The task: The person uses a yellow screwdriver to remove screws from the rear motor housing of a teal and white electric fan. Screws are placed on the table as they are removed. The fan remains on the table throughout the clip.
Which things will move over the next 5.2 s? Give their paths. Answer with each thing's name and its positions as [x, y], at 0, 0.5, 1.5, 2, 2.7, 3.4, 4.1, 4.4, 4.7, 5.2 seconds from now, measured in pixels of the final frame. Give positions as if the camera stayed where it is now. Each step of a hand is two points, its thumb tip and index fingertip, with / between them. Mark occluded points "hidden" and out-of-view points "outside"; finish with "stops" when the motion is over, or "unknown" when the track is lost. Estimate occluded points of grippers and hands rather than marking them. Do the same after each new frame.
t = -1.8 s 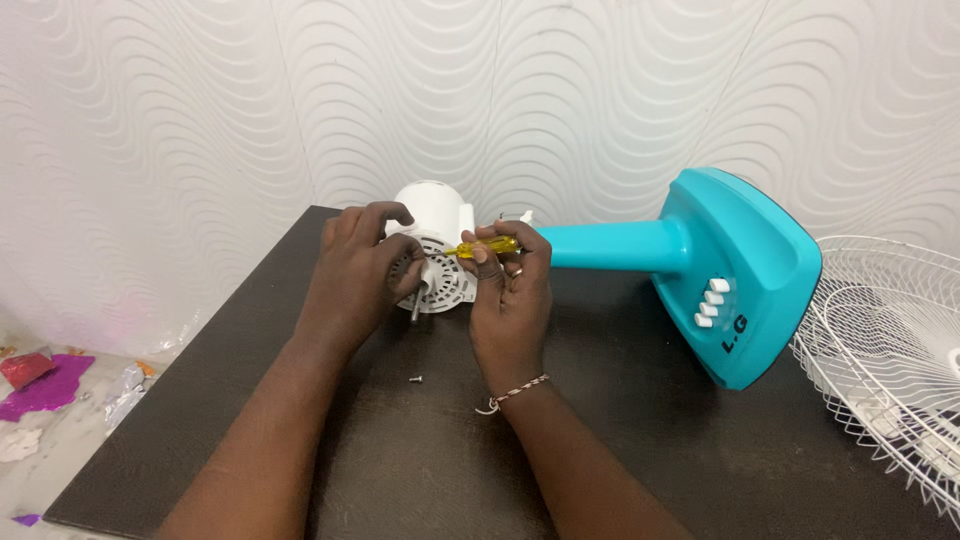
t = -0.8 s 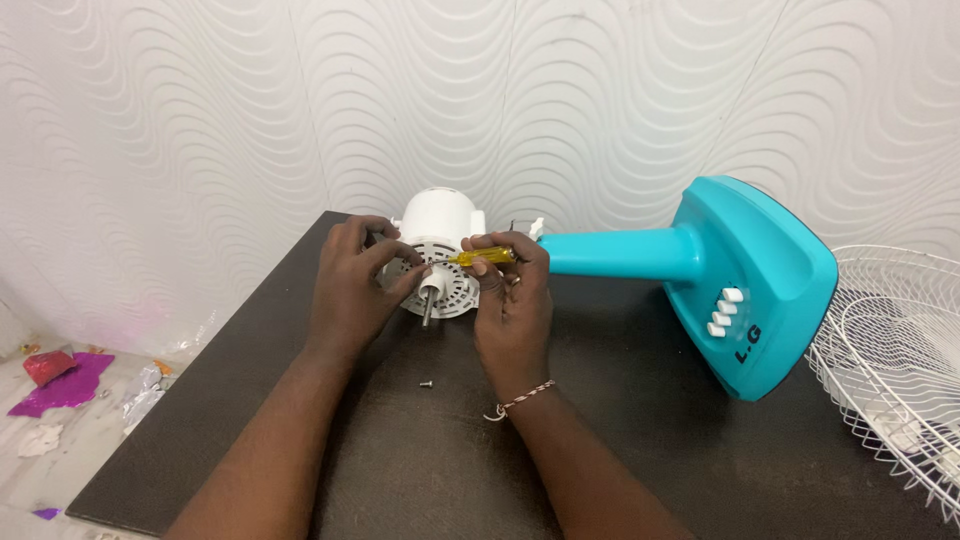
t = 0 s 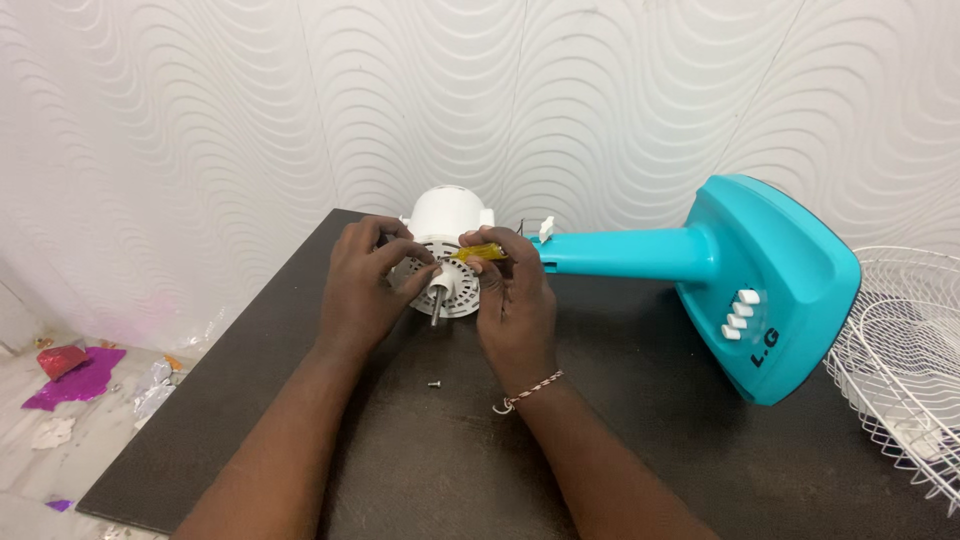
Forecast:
yellow screwdriver: [474, 252] [473, 229] [483, 207] [506, 231] [495, 246] stops
left hand: [437, 276]/[423, 259] [438, 275]/[425, 259] [442, 267]/[428, 261] [440, 272]/[429, 257] [442, 269]/[428, 266] [446, 269]/[425, 258] [439, 271]/[422, 267] [424, 275]/[414, 266] [415, 315]/[413, 305] [423, 358]/[423, 341]
right hand: [472, 264]/[484, 231] [477, 218]/[498, 166] [486, 194]/[513, 143] [512, 222]/[542, 177] [492, 242]/[521, 201] [502, 241]/[531, 203] stops

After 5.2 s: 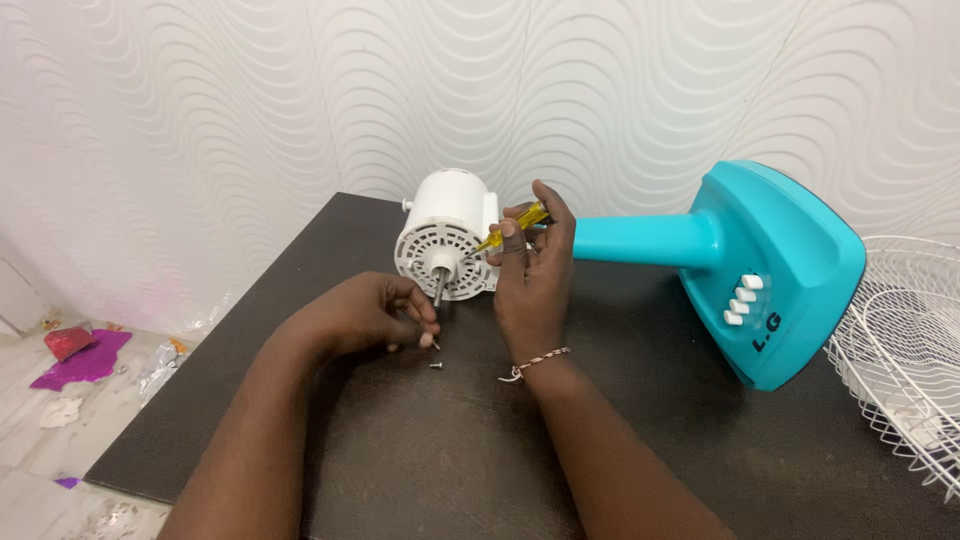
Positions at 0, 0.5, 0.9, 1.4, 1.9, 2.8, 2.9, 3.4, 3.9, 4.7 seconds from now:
yellow screwdriver: [506, 233] [518, 233] [535, 272] [499, 295] [492, 285] [463, 316] [467, 318] [486, 358] [471, 354] [470, 354]
small silver screw: [437, 347] [453, 373] stops
left hand: [426, 342]/[427, 326] [393, 254]/[387, 241] [429, 285]/[395, 201] [428, 281]/[398, 212] [418, 278]/[406, 206] [457, 307]/[466, 231] [450, 308]/[471, 260] [459, 323]/[469, 281] [455, 337]/[476, 289] [463, 278]/[465, 232]
right hand: [506, 224]/[535, 187] [518, 220]/[559, 212] [553, 238]/[564, 252] [501, 308]/[499, 288] [496, 301]/[476, 299] [475, 330]/[455, 329] [477, 330]/[458, 329] [494, 370]/[477, 366] [474, 366]/[460, 366] [467, 365]/[457, 359]

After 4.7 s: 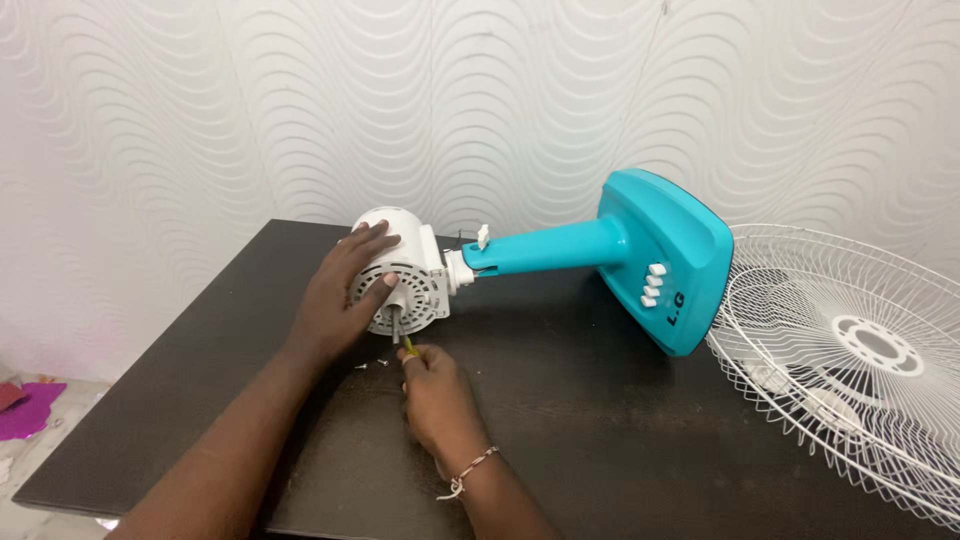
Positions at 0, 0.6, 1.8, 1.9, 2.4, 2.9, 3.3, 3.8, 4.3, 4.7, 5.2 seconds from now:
yellow screwdriver: [410, 347] [406, 347] [402, 342] [402, 343] [402, 352] [396, 345] [401, 356] [400, 346] [395, 370] [405, 348] [392, 370]
left hand: [395, 279]/[395, 239] [408, 269]/[405, 239] [415, 263]/[411, 239] [414, 262]/[410, 240] [415, 262]/[410, 240] [418, 269]/[411, 242] stops
right hand: [407, 356]/[399, 353] [404, 352]/[394, 354] [402, 357]/[387, 346] [404, 358]/[386, 345] [408, 352]/[388, 346] [381, 356]/[383, 342] [413, 347]/[395, 346] [392, 354]/[393, 346] [392, 348]/[382, 353] [390, 352]/[403, 340] [377, 361]/[382, 341]

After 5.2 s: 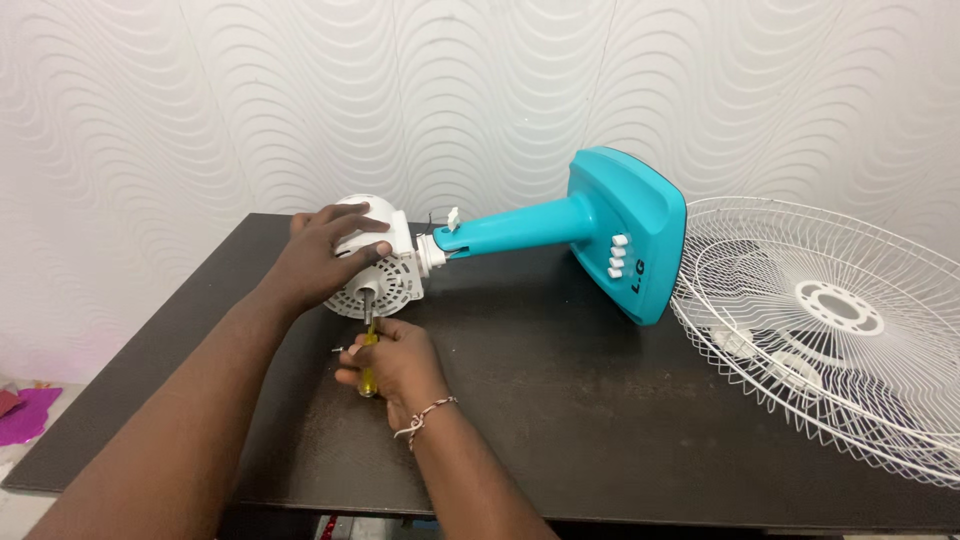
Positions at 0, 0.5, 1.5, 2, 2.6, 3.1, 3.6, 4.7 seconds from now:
yellow screwdriver: [369, 354] [375, 353] [383, 333] [381, 324] [379, 335] [388, 328] stops
right hand: [353, 345]/[358, 327] [373, 321]/[356, 330] [366, 343]/[380, 315] [368, 327]/[369, 326] [362, 344]/[368, 326] [381, 336]/[384, 317] [371, 335]/[380, 334] [385, 338]/[385, 317]

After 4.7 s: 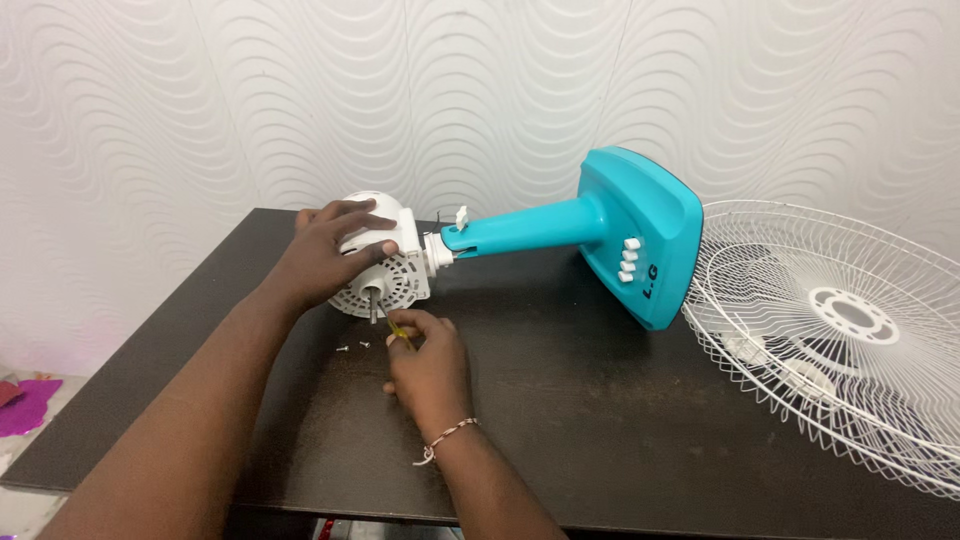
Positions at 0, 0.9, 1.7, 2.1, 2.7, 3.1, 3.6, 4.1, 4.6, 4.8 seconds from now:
yellow screwdriver: [399, 332] [399, 327] [421, 313] [436, 291] [425, 271] [431, 274] [441, 275] stops
left hand: [397, 254]/[389, 229] [397, 255]/[392, 230] [396, 256]/[390, 230] [385, 261]/[380, 219] [376, 258]/[367, 217] [375, 266]/[362, 217] [357, 304]/[337, 298] [367, 312]/[351, 304] [379, 313]/[353, 310] [384, 311]/[355, 309]
right hand: [391, 338]/[391, 318] [396, 333]/[405, 323] [413, 315]/[432, 302] [432, 277]/[438, 277] [410, 267]/[421, 266] [415, 266]/[428, 268] [432, 262]/[446, 269] stops

